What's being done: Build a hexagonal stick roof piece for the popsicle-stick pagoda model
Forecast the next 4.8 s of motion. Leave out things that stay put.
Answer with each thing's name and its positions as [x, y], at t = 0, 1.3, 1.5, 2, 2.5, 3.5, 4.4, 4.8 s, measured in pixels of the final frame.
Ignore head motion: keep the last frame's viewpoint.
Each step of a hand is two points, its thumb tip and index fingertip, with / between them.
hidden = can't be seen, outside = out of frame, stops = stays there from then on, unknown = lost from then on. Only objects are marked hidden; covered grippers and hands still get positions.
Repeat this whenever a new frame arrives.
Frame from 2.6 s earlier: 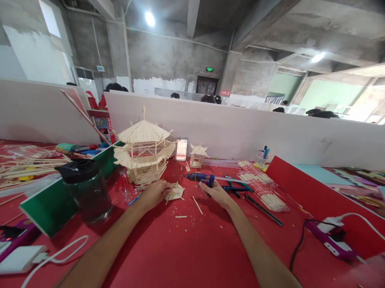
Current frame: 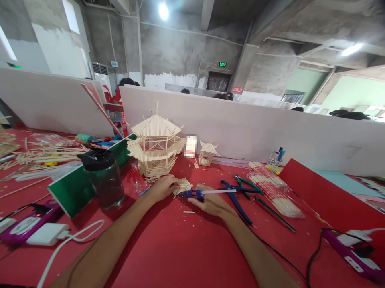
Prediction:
blue hot glue gun: [194, 194] [202, 192] [206, 189] [207, 189] [208, 189] hidden hidden [208, 188]
right hand: [190, 198]/[190, 196] [198, 195]/[202, 197] [202, 193]/[204, 196] stops

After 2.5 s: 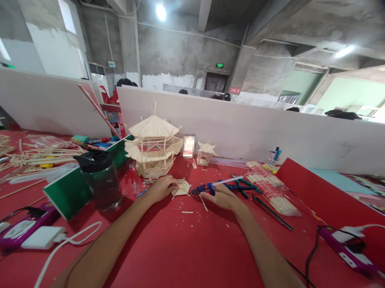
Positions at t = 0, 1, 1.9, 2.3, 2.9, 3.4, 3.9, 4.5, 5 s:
blue hot glue gun: [206, 189] hidden hidden [206, 188] [208, 180] [214, 168] [207, 170] [201, 175] [202, 173]

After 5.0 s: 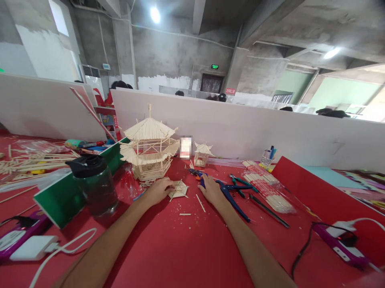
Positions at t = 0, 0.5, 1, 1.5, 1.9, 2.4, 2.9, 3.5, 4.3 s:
right hand: [200, 186]/[201, 179] [189, 189]/[186, 188] [187, 190]/[185, 191] [186, 196]/[184, 197] [185, 196]/[184, 198] [185, 196]/[184, 198] [182, 198]/[182, 198] [180, 198]/[180, 201] [179, 198]/[180, 201]

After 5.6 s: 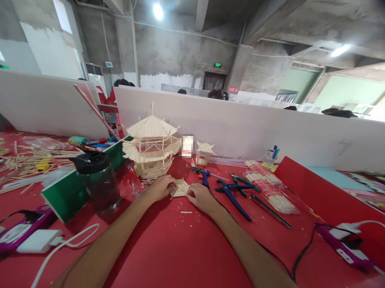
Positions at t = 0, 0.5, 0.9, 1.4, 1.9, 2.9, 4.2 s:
hexagonal stick roof piece: [180, 189] [184, 191] [186, 198] [191, 198] stops
left hand: [175, 188]/[176, 187] [178, 190]/[180, 191] [179, 185]/[181, 184] [184, 176]/[184, 173] [187, 172]/[186, 167] [174, 171]/[174, 172] [170, 168]/[169, 170]
right hand: [187, 195]/[188, 197] [194, 188]/[191, 188] [198, 186]/[194, 187] [201, 183]/[197, 185] [199, 184]/[196, 186] [201, 185]/[197, 187] [200, 186]/[197, 189]

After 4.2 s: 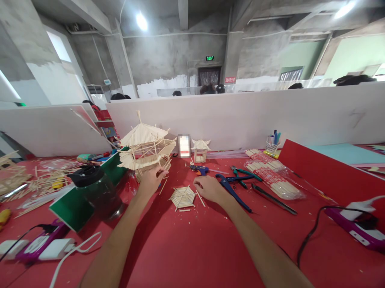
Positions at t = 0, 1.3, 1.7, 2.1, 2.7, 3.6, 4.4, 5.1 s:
thin wooden stick: [201, 198] [201, 198] [201, 198] [201, 198] [201, 198] [201, 198] [201, 198] [197, 183]
left hand: [165, 171]/[166, 173] [181, 184]/[186, 187] [173, 173]/[177, 172] [193, 200]/[199, 202] [193, 197]/[198, 199] [177, 177]/[176, 180] [146, 186]/[149, 187] [184, 197]/[186, 188]
right hand: [198, 185]/[196, 188] [188, 187]/[184, 175] [187, 200]/[187, 208] [204, 163]/[199, 161] [196, 170]/[187, 169] [186, 188]/[185, 192] [200, 189]/[199, 187] [202, 188]/[199, 186]

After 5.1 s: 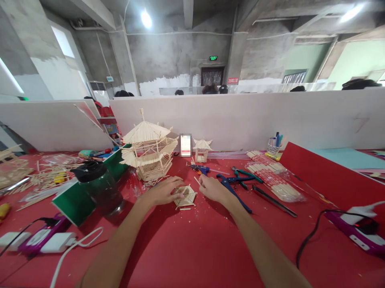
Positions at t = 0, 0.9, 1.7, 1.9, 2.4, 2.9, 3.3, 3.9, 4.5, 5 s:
hexagonal stick roof piece: [185, 196] [185, 195] [184, 181] stops
left hand: [184, 195]/[187, 187] [180, 208]/[187, 183] [178, 181]/[177, 178] [177, 181]/[176, 178] [174, 178]/[171, 176] [174, 177]/[171, 175] [175, 180]/[172, 176] [176, 182]/[173, 178] [175, 181]/[172, 178] [176, 176]/[175, 176]
right hand: [202, 187]/[200, 185] [196, 190]/[192, 186] [195, 179]/[195, 179] [196, 179]/[196, 177] [197, 180]/[198, 175] [198, 178]/[200, 175] [198, 178]/[201, 175] [198, 177]/[201, 174] [197, 177]/[200, 175] [195, 178]/[199, 176]

